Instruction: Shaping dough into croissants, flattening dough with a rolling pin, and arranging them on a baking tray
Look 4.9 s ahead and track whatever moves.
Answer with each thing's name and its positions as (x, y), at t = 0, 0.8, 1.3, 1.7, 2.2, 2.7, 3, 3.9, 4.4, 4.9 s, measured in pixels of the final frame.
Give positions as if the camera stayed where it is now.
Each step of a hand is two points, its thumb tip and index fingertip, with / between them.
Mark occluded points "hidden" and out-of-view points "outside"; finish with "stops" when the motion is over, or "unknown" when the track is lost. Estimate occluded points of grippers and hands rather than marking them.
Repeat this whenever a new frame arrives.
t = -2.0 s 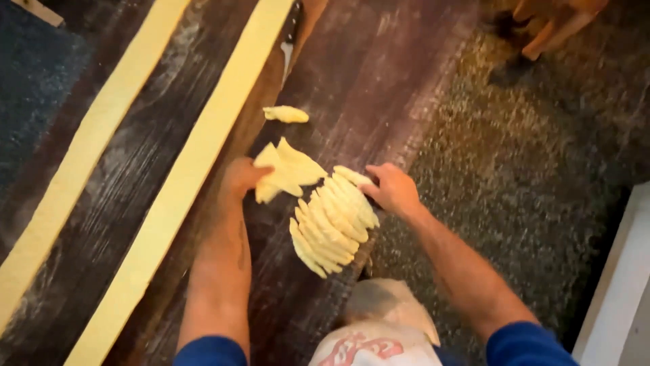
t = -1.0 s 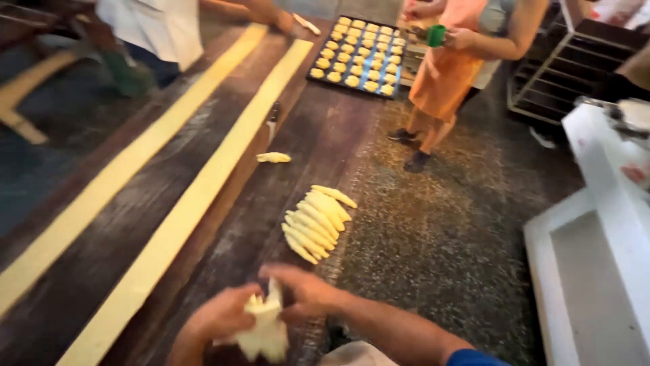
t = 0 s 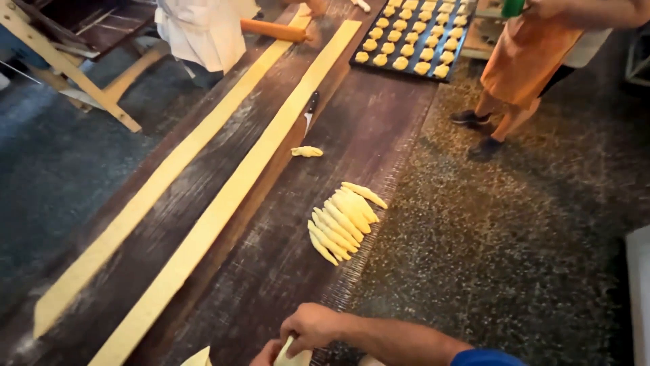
croissant dough piece: (292, 355) (286, 361) (296, 320) (297, 307) (286, 300) (276, 355) outside (264, 323) (248, 352) outside
left hand: (288, 351)/(289, 335) (266, 353)/(278, 330) (273, 314)/(278, 304) (270, 310)/(276, 298) (295, 324)/(290, 335) outside outside (272, 356)/(276, 359) outside outside
right hand: (291, 351)/(285, 342) (279, 344)/(275, 326) (314, 304)/(312, 300) (315, 294)/(314, 287) (287, 292)/(287, 286) (248, 332)/(257, 296) (235, 344)/(248, 308) (231, 314)/(233, 279) (233, 352)/(230, 315) (235, 336)/(237, 304)

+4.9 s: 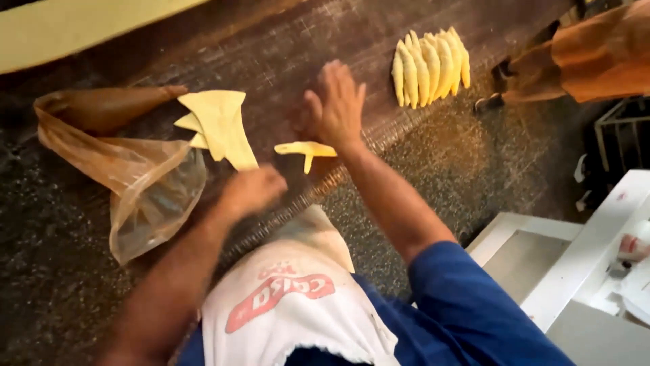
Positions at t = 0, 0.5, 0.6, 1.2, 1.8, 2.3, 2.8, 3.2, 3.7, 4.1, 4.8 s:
croissant dough piece: (307, 151) (384, 105) (433, 71) hidden hidden hidden hidden hidden hidden hidden hidden
croissant dough piece: hidden (239, 123) (245, 126) (334, 143) (307, 166) (335, 118) (335, 113) (314, 155) (298, 171) (324, 94) (304, 127)
left hand: (280, 176)/(274, 182) (229, 111)/(225, 88) (234, 110)/(223, 92) (338, 134)/(335, 131) (297, 150)/(310, 138) (325, 140)/(323, 116) (319, 140)/(314, 144) (271, 153)/(264, 144) (281, 198)/(284, 196) (319, 123)/(311, 125) (255, 123)/(250, 117)
right hand: (302, 107)/(319, 75) (387, 122)/(392, 110) (429, 82)/(433, 76) (369, 144)/(368, 107) (320, 156)/(328, 128) (348, 117)/(351, 94) (332, 74)/(341, 60) (309, 128)/(325, 88) (293, 177)/(298, 156) (310, 69)/(327, 50) (288, 120)/(309, 79)

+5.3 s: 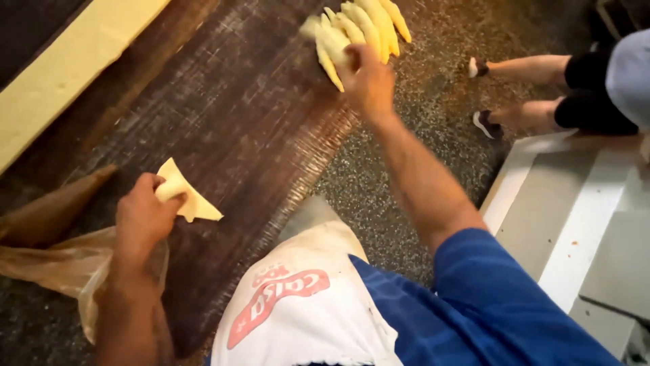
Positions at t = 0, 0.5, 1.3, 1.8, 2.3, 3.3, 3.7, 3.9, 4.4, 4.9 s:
croissant dough piece: (177, 186) (252, 154) (252, 144) (243, 133) (233, 204) (236, 144) (241, 177) (260, 227) hidden hidden
croissant dough piece: (200, 207) (200, 207) (200, 207) (200, 207) (200, 207) (200, 207) (169, 187) (188, 189) (239, 196) (255, 183)
left hand: (183, 195)/(167, 183) (248, 131)/(235, 128) (254, 177)/(234, 154) (246, 174)/(241, 173) (246, 234)/(253, 233) (253, 196)/(257, 196) (187, 196)/(179, 189) (165, 198)/(150, 188) (240, 191)/(233, 172) (255, 156)/(255, 148)
right hand: (335, 71)/(339, 57) (263, 170)/(269, 182) (259, 136)/(257, 121) (213, 97)/(216, 75) (216, 191)/(203, 153) (196, 130)/(197, 82) (213, 174)/(217, 127) (261, 236)/(251, 215) (318, 85)/(324, 66) (265, 196)/(277, 194)

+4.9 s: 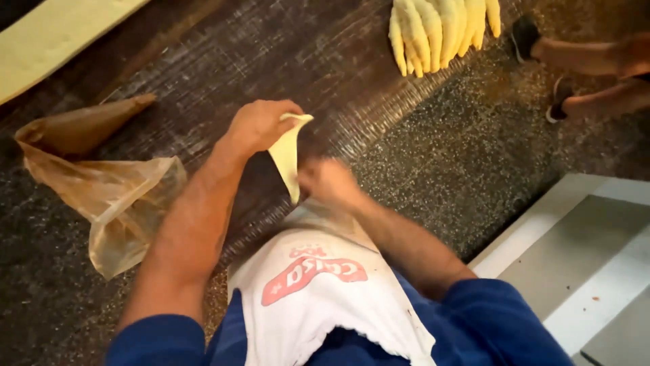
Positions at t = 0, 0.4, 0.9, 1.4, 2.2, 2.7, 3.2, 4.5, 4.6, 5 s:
croissant dough piece: (287, 148) (294, 124) (280, 90) (273, 155) (255, 139) (247, 105) (253, 153) outside outside hidden
left hand: (295, 122)/(297, 113) (256, 114)/(262, 110) (285, 137)/(282, 131) (263, 178)/(270, 181) (256, 188)/(265, 186) (254, 181)/(264, 182) (252, 191)/(259, 189) (290, 205)/(285, 209) (321, 176)/(317, 177) (397, 59)/(384, 53)
right hand: (294, 166)/(307, 167) (323, 113)/(321, 106) (286, 79)/(291, 72) (234, 129)/(241, 83) (257, 134)/(238, 120) (200, 80)/(210, 31) (211, 149)/(212, 102) (456, 31)/(474, 15) (449, 18)/(457, 7) outside

